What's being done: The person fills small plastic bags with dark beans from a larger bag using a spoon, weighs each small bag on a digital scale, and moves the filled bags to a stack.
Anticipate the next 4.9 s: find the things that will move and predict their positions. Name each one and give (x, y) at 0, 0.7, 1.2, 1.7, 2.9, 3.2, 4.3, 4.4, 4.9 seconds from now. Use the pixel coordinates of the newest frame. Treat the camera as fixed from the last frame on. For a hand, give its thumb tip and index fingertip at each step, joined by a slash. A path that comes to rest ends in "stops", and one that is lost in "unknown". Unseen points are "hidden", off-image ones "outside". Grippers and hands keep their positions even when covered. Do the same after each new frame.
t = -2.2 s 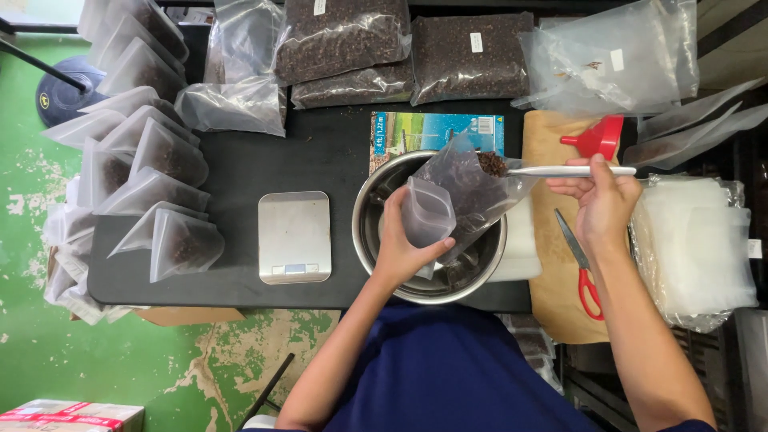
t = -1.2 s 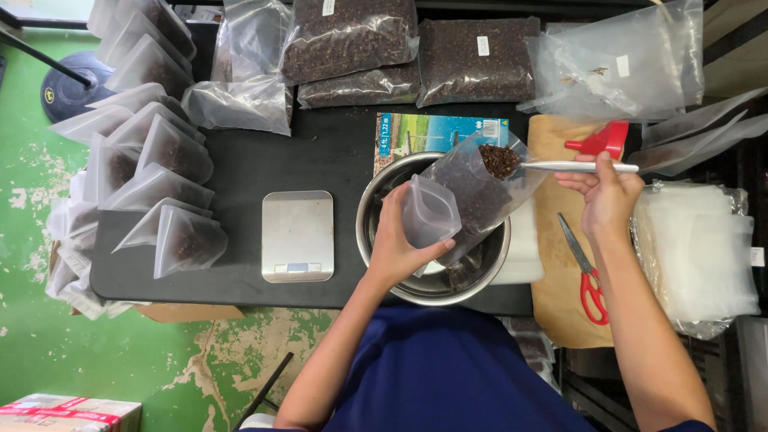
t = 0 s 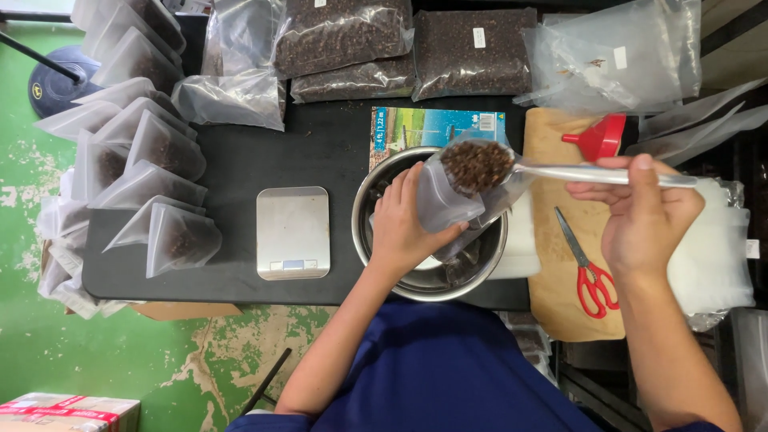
long metal spoon: (569, 173) (603, 217) (539, 273) (547, 262) (606, 293) (549, 289) (546, 176) (539, 187) (557, 172)
small translucent zip pouch: (446, 199) (420, 223) (377, 222) (379, 220) (436, 243) (434, 242) (412, 238) stops
left hand: (464, 226)/(421, 165) (437, 249)/(400, 197) (405, 245)/(354, 203) (404, 244)/(355, 200) (440, 266)/(424, 213) (441, 269)/(417, 206) (429, 265)/(397, 205) stops
right hand: (640, 156)/(604, 168) (683, 243)/(641, 230) (595, 276)/(569, 280) (588, 283)/(577, 279) (673, 346)/(641, 329) (588, 343)/(578, 316) (571, 157)/(552, 173) (575, 163)/(553, 178) (598, 156)/(574, 169)

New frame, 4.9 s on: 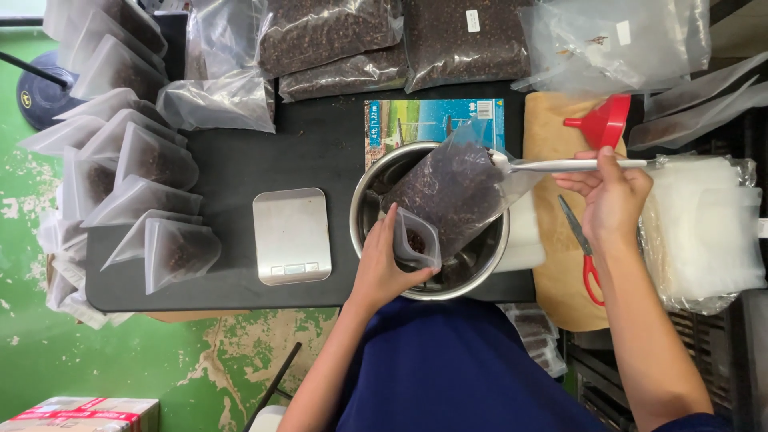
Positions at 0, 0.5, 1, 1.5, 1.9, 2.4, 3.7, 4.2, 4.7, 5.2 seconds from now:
long metal spoon: (562, 166) (544, 177) (533, 165) (541, 188) (519, 150) (538, 165) (576, 212) (519, 158) (548, 162) (585, 148)
small translucent zip pouch: (415, 240) (420, 234) (431, 239) (437, 242) (443, 244) (445, 240) (436, 207) (438, 224) (441, 222) (438, 206)
large open bag of dark beans: (456, 186) (456, 186) (453, 185) (464, 171) (461, 171) (460, 175) (468, 181) stops
left hand: (433, 269)/(393, 203) (439, 264)/(403, 198) (452, 274)/(416, 205) (456, 272)/(425, 211) (461, 276)/(433, 212) (464, 272)/(433, 211) (455, 241)/(411, 177) (457, 252)/(424, 201) (462, 254)/(428, 199) (453, 236)/(414, 178)
right hand: (604, 147)/(580, 162) (582, 158)/(561, 168) (520, 159)/(517, 153) (542, 186)/(526, 173) (524, 149)/(517, 149) (555, 148)/(531, 161) (611, 233)/(590, 219) (523, 152)/(514, 155) (577, 147)/(558, 146) (628, 130)/(598, 147)

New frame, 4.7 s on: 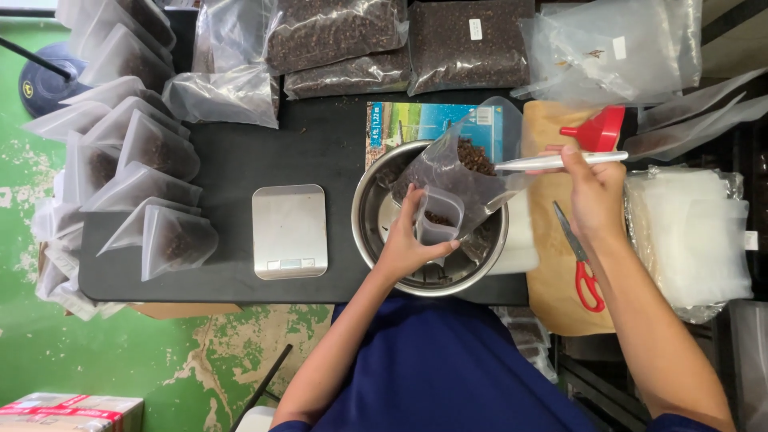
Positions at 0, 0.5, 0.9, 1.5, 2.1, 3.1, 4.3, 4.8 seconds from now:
long metal spoon: (542, 162) (578, 148) (566, 172) (581, 163) (535, 140) (551, 159) (486, 252) (528, 222)
small translucent zip pouch: (438, 217) (435, 200) (442, 191) (304, 217) (264, 224) (264, 224) (384, 239) (392, 236)
left hand: (457, 248)/(425, 195) (449, 231)/(412, 172) (457, 218)/(414, 157) (334, 236)/(267, 202) (376, 234)/(329, 210) (454, 230)/(398, 186) (414, 261)/(374, 196) (411, 260)/(367, 190)
right hand: (570, 148)/(553, 147) (619, 132)/(590, 148) (602, 154)/(583, 165) (613, 162)/(590, 149) (547, 136)/(539, 134) (566, 157)/(555, 153) (511, 249)/(489, 247) (582, 212)/(554, 222)

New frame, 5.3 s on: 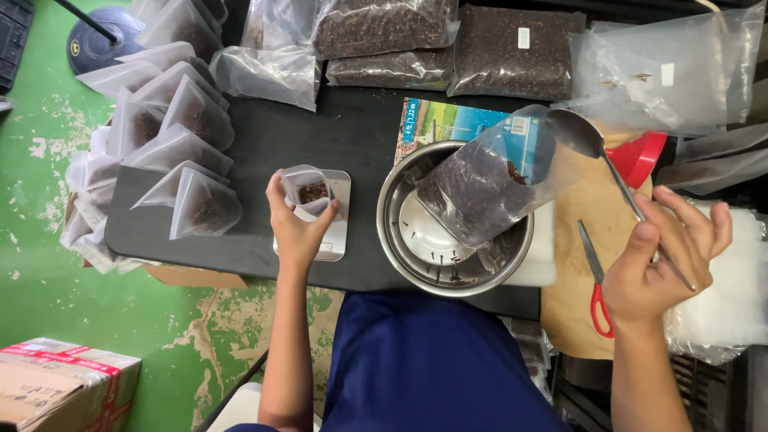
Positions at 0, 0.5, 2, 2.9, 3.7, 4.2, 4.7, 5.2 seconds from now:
long metal spoon: (624, 192) (572, 171) (638, 196) (560, 189) (626, 186) (410, 192) (341, 203) (550, 272)
left hand: (334, 202)/(281, 171) (318, 217)/(221, 191) (273, 251)/(241, 203) (267, 251)/(233, 205) (268, 263)/(235, 218) (252, 273)/(217, 229) (255, 280)/(212, 236) (257, 269)/(230, 227)
right hand: (650, 223)/(638, 198) (586, 195)/(652, 164) (655, 311)/(646, 285) (619, 199)/(596, 196) (685, 243)/(659, 229) (472, 198)/(446, 194) (375, 262)/(373, 234) (634, 311)/(612, 298)

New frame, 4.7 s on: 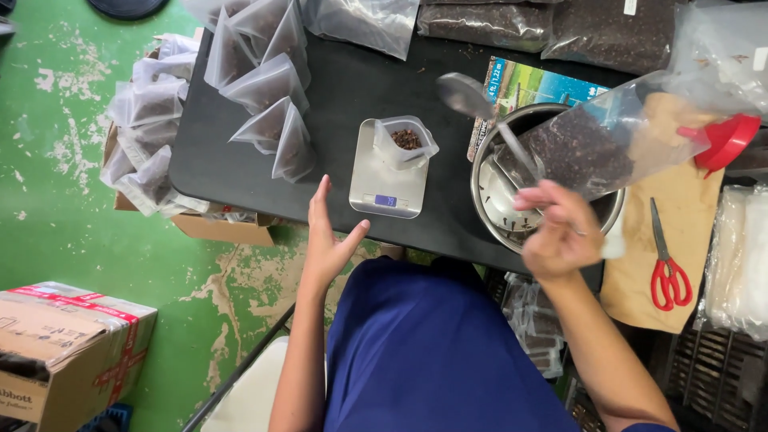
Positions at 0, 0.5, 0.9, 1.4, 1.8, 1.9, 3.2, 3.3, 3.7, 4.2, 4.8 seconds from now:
long metal spoon: (514, 146) (668, 240) (553, 239) (550, 231) (555, 243) (537, 244) (519, 224) (523, 228) (538, 239) (558, 244) (531, 204)
small translucent zip pouch: (404, 142) (404, 142) (404, 142) (404, 142) (404, 142) (404, 142) (415, 143) (429, 156) (445, 228) (451, 220) (476, 234)
left hand: (368, 226)/(326, 178) (372, 216)/(342, 170) (378, 204)/(348, 152) (386, 203)/(360, 153) (381, 205)/(358, 156) unknown
right hand: (558, 208)/(542, 182) outside/(739, 267) (589, 257)/(581, 254) (570, 262)/(562, 248) (560, 261)/(555, 253) (550, 257)/(541, 250) (537, 246)/(529, 236) (547, 252)/(538, 241) (575, 269)/(559, 256) (588, 289)/(578, 270) (532, 278)/(589, 255)

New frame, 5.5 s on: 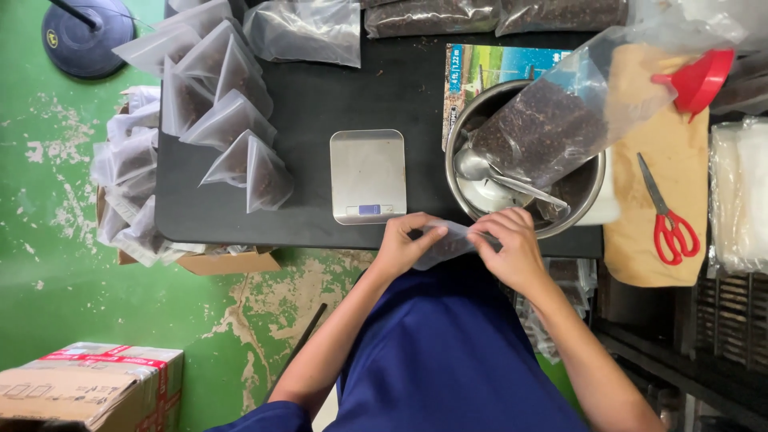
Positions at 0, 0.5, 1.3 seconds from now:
small translucent zip pouch: (443, 241) (426, 257) (151, 212)
left hand: (447, 230)/(447, 225) (424, 255)/(419, 258) (126, 223)/(143, 227)
right hand: (466, 234)/(472, 234) (429, 253)/(435, 257) (645, 205)/(636, 210)

